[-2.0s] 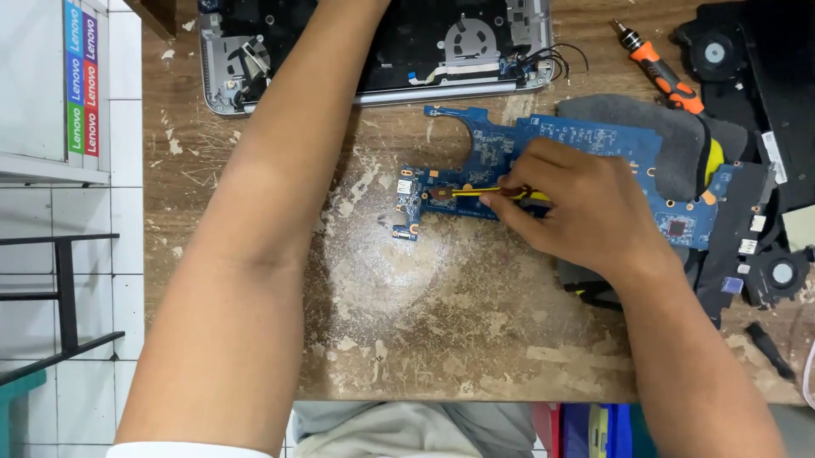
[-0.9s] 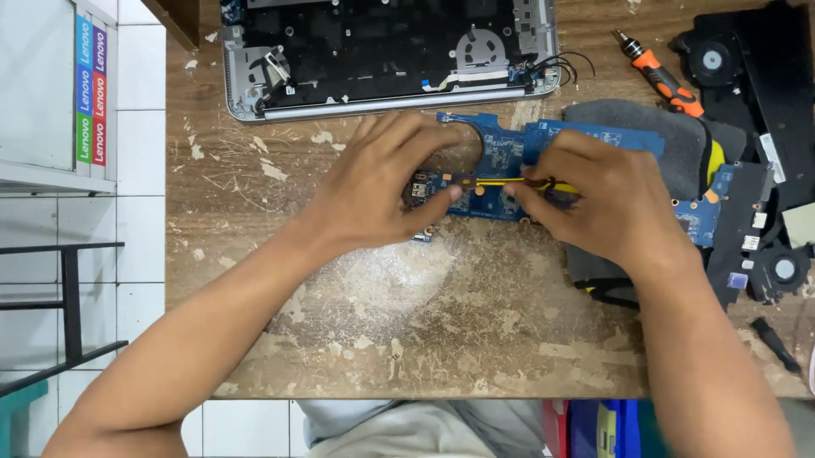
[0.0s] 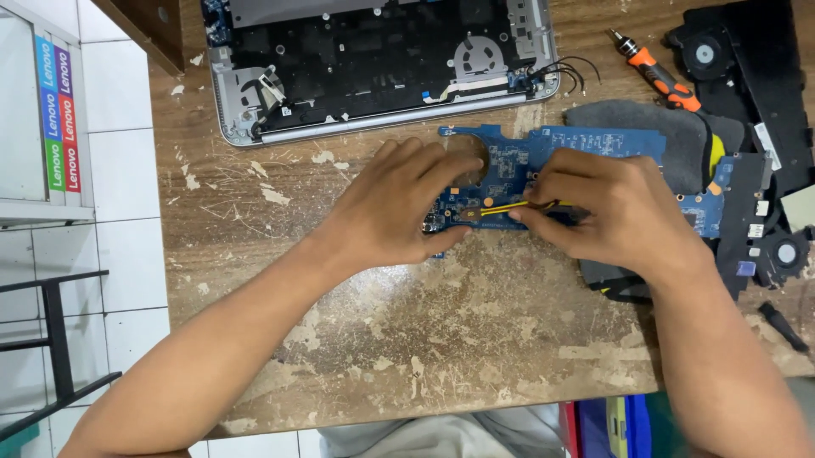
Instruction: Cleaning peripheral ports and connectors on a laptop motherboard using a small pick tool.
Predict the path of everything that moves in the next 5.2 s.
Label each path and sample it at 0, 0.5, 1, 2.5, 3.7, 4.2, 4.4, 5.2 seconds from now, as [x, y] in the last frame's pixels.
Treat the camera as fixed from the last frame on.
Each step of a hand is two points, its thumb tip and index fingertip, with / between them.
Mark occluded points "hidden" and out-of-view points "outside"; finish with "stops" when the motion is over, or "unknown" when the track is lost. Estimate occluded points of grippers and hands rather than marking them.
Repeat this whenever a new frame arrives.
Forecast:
small yellow-handled brush tool: [522, 205] [520, 200] [519, 197] [507, 195] [532, 207] [531, 209] [499, 212] [510, 209]
left hand: [470, 236]/[478, 165] [468, 234]/[471, 178] [466, 235]/[465, 185] stops
right hand: [519, 203]/[542, 202] [512, 202]/[536, 201] [509, 202]/[531, 201] [500, 197]/[524, 195] [522, 207]/[540, 206] [518, 209]/[538, 207] [497, 214]/[516, 213] [510, 209]/[531, 207]

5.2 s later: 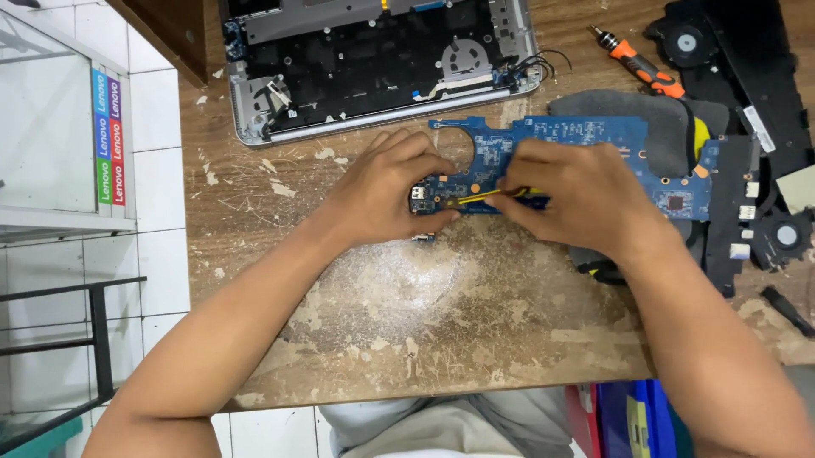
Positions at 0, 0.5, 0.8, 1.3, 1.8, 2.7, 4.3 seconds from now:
blue laptop motherboard: [583, 176] [585, 175] [587, 176] [584, 176] [584, 176] [581, 175] [605, 174]
small yellow-handled brush tool: [497, 193] [515, 182] [516, 181] [503, 197] [514, 179] [506, 201] [516, 193]
right hand: [496, 193]/[517, 191] [510, 185]/[529, 186] [507, 188]/[532, 190] [503, 195]/[522, 193] [507, 188]/[526, 187] [505, 201]/[523, 204] [515, 195]/[530, 193]

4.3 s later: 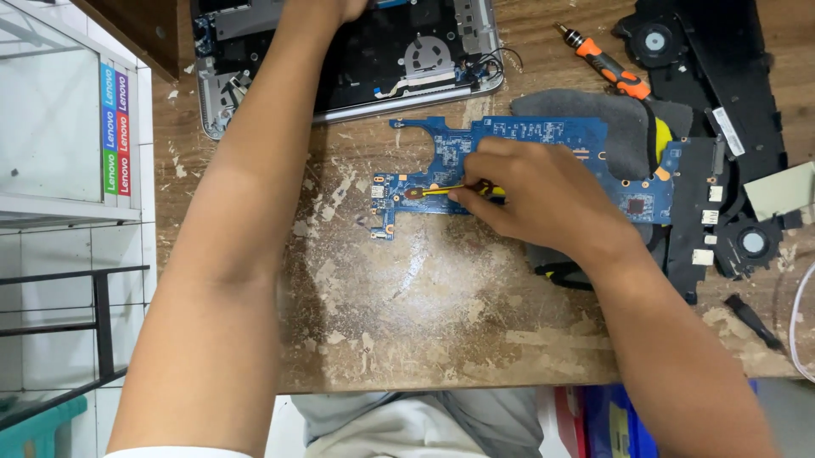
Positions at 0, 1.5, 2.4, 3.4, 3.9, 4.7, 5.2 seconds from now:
blue laptop motherboard: [548, 174] [532, 177] [530, 176] [533, 177] [528, 181] stops
small yellow-handled brush tool: [461, 191] [460, 192] [453, 181] [454, 189] [432, 193] [428, 199] [435, 200]
right hand: [459, 193]/[476, 192] [454, 191]/[471, 193] [443, 184]/[465, 186] [446, 188]/[469, 188] [436, 195]/[456, 196] [432, 203]/[449, 205] [437, 206]/[453, 207]

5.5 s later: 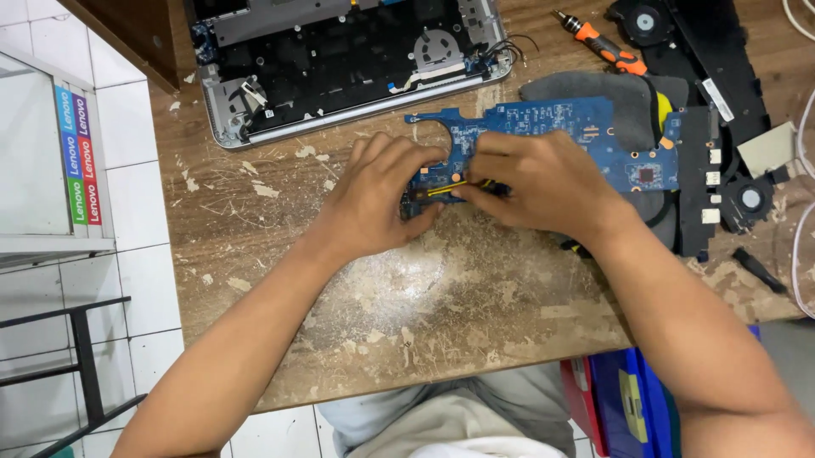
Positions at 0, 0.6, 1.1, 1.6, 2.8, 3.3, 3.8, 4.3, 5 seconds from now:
blue laptop motherboard: [556, 159] [551, 151] [550, 153] [552, 152] [570, 149] [558, 149] [525, 135] [514, 149] [517, 150]
small yellow-handled brush tool: [463, 186] [497, 171] [494, 173] [478, 171] [540, 157] [546, 174] [544, 145] [527, 152] [521, 154]
left hand: [432, 210]/[443, 158] [442, 206]/[440, 155] [440, 209]/[442, 156] [442, 207]/[440, 156] [451, 210]/[444, 156] [451, 213]/[444, 145] [418, 202]/[405, 161] [415, 220]/[401, 178] [448, 218]/[407, 179]
right hand: [471, 187]/[484, 187] [485, 175]/[505, 173] [483, 175]/[504, 176] [476, 169]/[499, 169] [534, 164]/[557, 168] [537, 181]/[558, 183] [533, 151]/[559, 148] [523, 159]/[539, 154] [516, 156]/[532, 155]

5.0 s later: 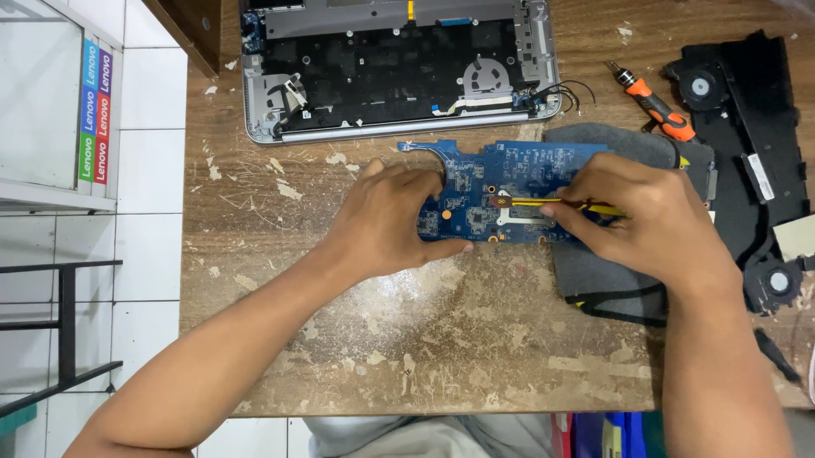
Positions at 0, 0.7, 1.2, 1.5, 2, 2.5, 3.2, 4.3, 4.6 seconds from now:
small yellow-handled brush tool: [556, 201] [544, 210] [544, 223] [544, 230] [556, 195] [556, 204] [578, 188] [551, 201] [570, 197]
right hand: [551, 203]/[568, 204] [537, 214]/[557, 217] [542, 219]/[561, 225] [545, 222]/[566, 228] [551, 199]/[573, 202] [551, 205]/[572, 210] [568, 190]/[595, 196] [545, 204]/[566, 206] [556, 205]/[576, 210]

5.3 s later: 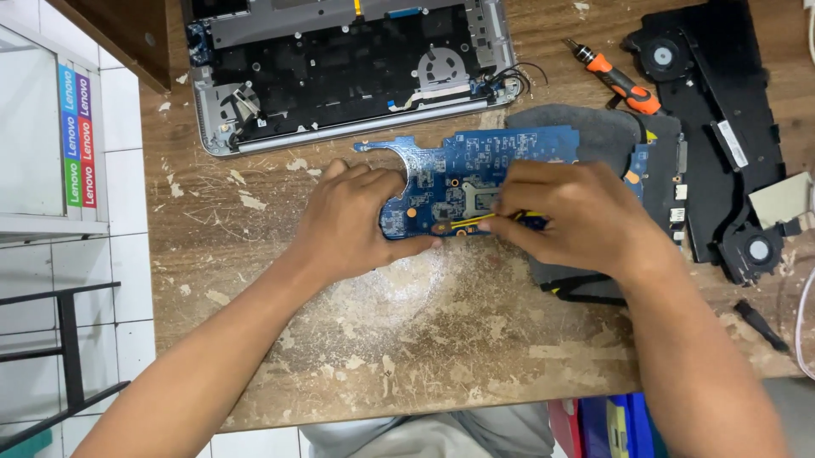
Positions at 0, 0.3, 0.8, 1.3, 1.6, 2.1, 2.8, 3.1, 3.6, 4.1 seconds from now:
small yellow-handled brush tool: [490, 219] [500, 207] [485, 196] [495, 210] [479, 211] [487, 219] [512, 204] [485, 219] [506, 208] [497, 217]
right hand: [492, 210]/[511, 210] [502, 200]/[522, 203] [485, 195]/[506, 194] [493, 206]/[515, 209] [479, 205]/[504, 205] [485, 214]/[505, 215] [505, 207]/[524, 207] [487, 216]/[506, 216] [499, 212]/[518, 212] [498, 212]/[516, 210]

